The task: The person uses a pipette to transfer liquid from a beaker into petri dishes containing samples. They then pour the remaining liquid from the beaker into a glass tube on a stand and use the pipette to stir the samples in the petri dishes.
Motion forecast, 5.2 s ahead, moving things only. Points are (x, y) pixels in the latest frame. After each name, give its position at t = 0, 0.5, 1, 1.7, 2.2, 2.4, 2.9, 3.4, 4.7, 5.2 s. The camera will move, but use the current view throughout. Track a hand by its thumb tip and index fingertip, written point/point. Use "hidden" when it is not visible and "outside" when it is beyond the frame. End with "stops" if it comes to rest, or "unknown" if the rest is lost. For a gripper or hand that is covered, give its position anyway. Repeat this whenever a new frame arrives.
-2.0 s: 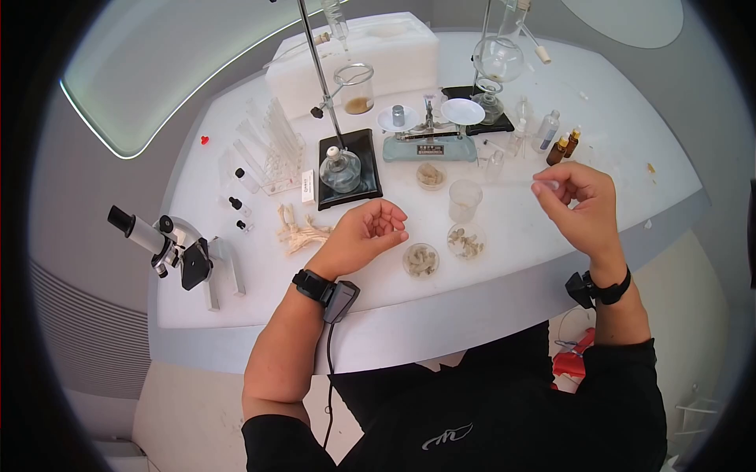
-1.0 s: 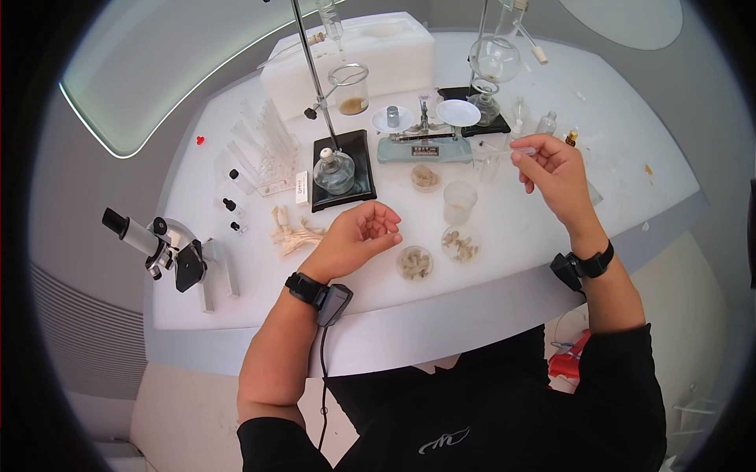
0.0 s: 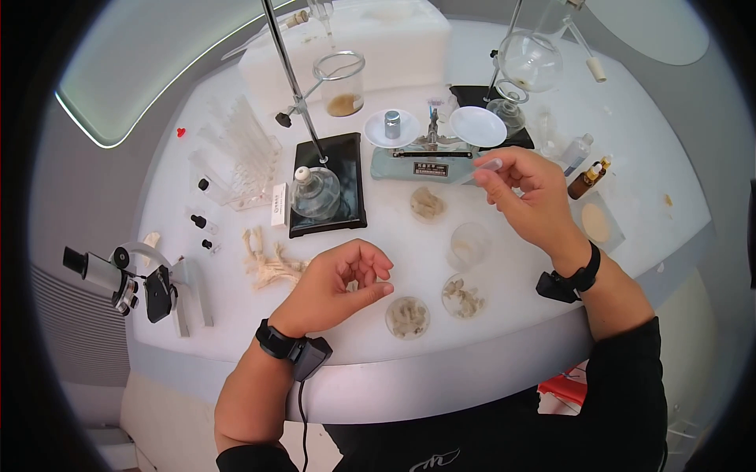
clear plastic pipette: (470, 177) (473, 183) (472, 181) (475, 178) (493, 188) (472, 259) (444, 298) stops
right hand: (479, 177)/(478, 173) (487, 179)/(485, 183) (488, 177)/(488, 177) (491, 174)/(492, 165) (512, 186)/(512, 172) (494, 252)/(493, 233) (454, 294)/(453, 285) (455, 294)/(459, 291) (458, 300)/(458, 286) (456, 293)/(460, 289)

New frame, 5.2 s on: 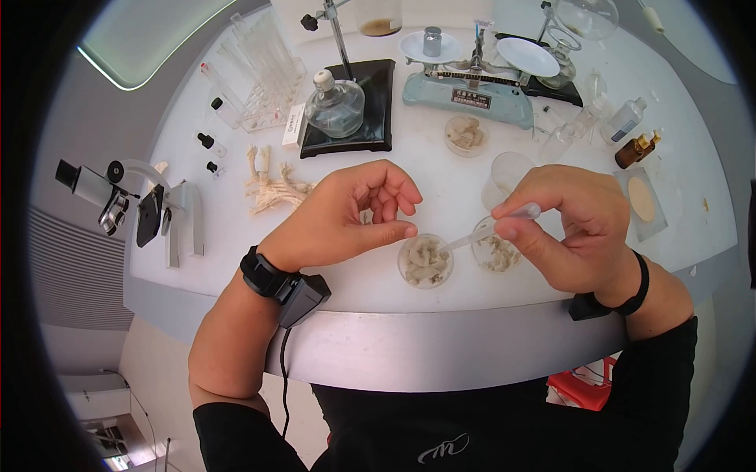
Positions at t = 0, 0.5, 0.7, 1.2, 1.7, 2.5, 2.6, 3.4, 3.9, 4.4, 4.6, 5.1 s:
clear plastic pipette: (490, 229) (490, 231) (490, 230) (533, 189) (574, 137) (555, 159) (553, 165) (567, 158) (570, 160) (571, 155) (561, 157) (561, 158)
left hand: (412, 237)/(411, 208) (412, 237)/(411, 208) (412, 237)/(411, 207) (409, 235)/(409, 208) (410, 235)/(411, 206) (394, 199)/(394, 180) (396, 208)/(406, 196) (465, 349)/(435, 323) (396, 420)/(375, 376) (361, 436)/(325, 435) (361, 245)/(337, 215) (330, 188)/(346, 159)
right hand: (500, 223)/(506, 217) (499, 226)/(504, 219) (500, 226)/(503, 218) (556, 181)/(554, 162) (595, 113)/(595, 113) (575, 135)/(582, 139) (574, 135)/(579, 139) (607, 125)/(602, 125) (611, 129)/(605, 125) (608, 124)/(601, 122) (599, 129)/(597, 129) (586, 136)/(589, 134)

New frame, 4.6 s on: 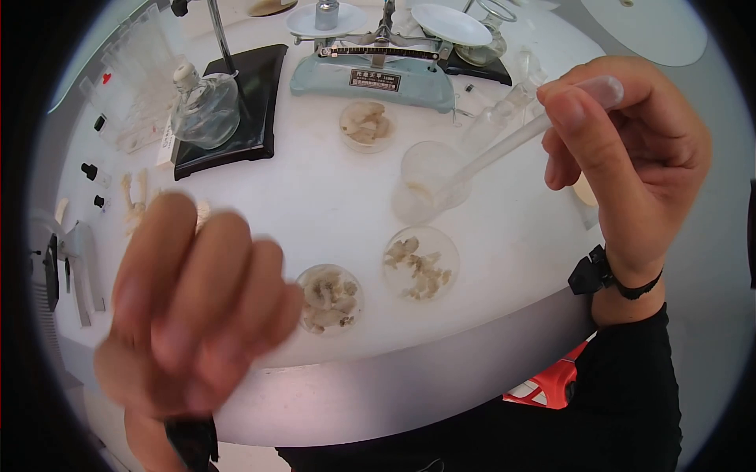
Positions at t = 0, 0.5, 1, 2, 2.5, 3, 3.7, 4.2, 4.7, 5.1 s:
clear plastic pipette: (515, 142) (519, 144) (528, 137) (497, 247) (498, 257) (495, 254) (498, 254) (499, 255) (498, 262) (499, 263)
left hand: (195, 347)/(145, 307) (170, 234)/(193, 183) (166, 222)/(194, 183) (179, 222)/(197, 193) (176, 223)/(203, 191) (171, 224)/(206, 190) (171, 221)/(205, 190) (179, 222)/(203, 194) unknown
right hand: (579, 98)/(571, 99) (562, 108)/(563, 106) (584, 96)/(571, 89) (517, 246)/(510, 226) (494, 269)/(514, 243) (495, 266)/(512, 235) (503, 275)/(516, 236) (511, 276)/(517, 237) (509, 286)/(514, 244) (516, 287)/(519, 245)

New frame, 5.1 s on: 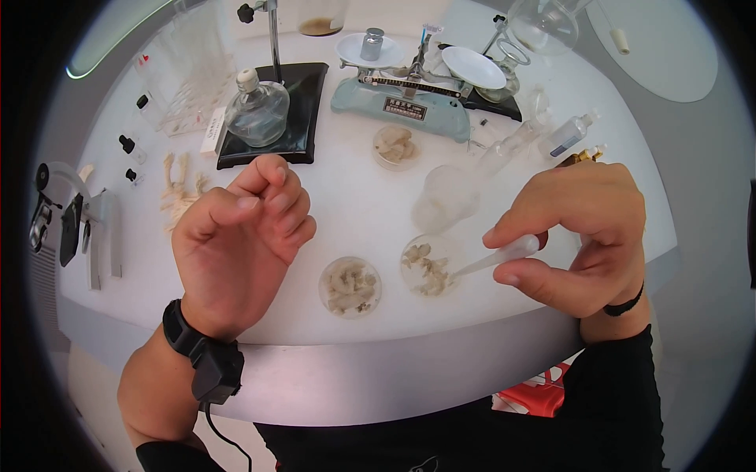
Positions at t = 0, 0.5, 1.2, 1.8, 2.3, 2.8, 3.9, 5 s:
clear plastic pipette: (493, 258) (548, 205) (525, 113) outside outside outside (356, 2) (342, 4)
left hand: (250, 201)/(269, 184) (248, 199)/(269, 182) (243, 203)/(271, 183) (253, 197)/(265, 177) (256, 186)/(266, 168) (256, 185)/(263, 166) (247, 187)/(258, 168) (244, 184)/(258, 166)
right hand: (504, 278)/(507, 246) (584, 195)/(578, 161) (580, 108)/(559, 88) outside outside outside (391, 2)/(397, 9) (371, 1)/(380, 20)

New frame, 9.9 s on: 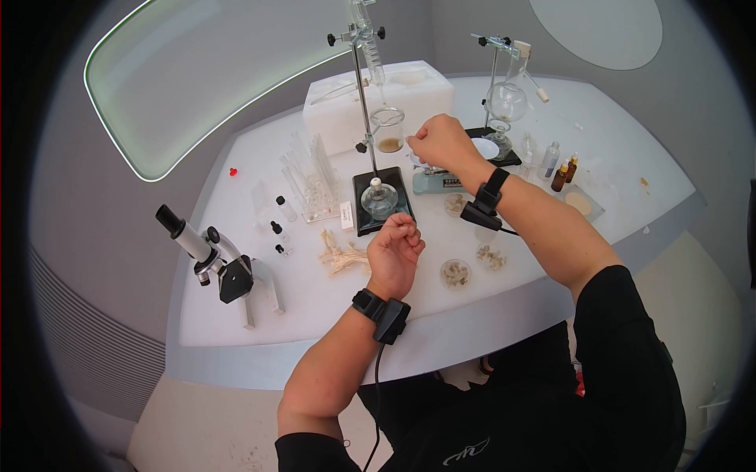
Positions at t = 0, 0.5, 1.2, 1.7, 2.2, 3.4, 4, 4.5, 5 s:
clear plastic pipette: (402, 140) (409, 132) (413, 124) (410, 134) (409, 137) stops
right hand: (410, 141)/(422, 149) (425, 130)/(432, 132) (429, 123)/(436, 126) (431, 129)/(437, 138) (431, 135)/(433, 146) (425, 138)/(429, 147) (429, 141)/(427, 149) (429, 141)/(426, 151) (421, 141)/(429, 149)

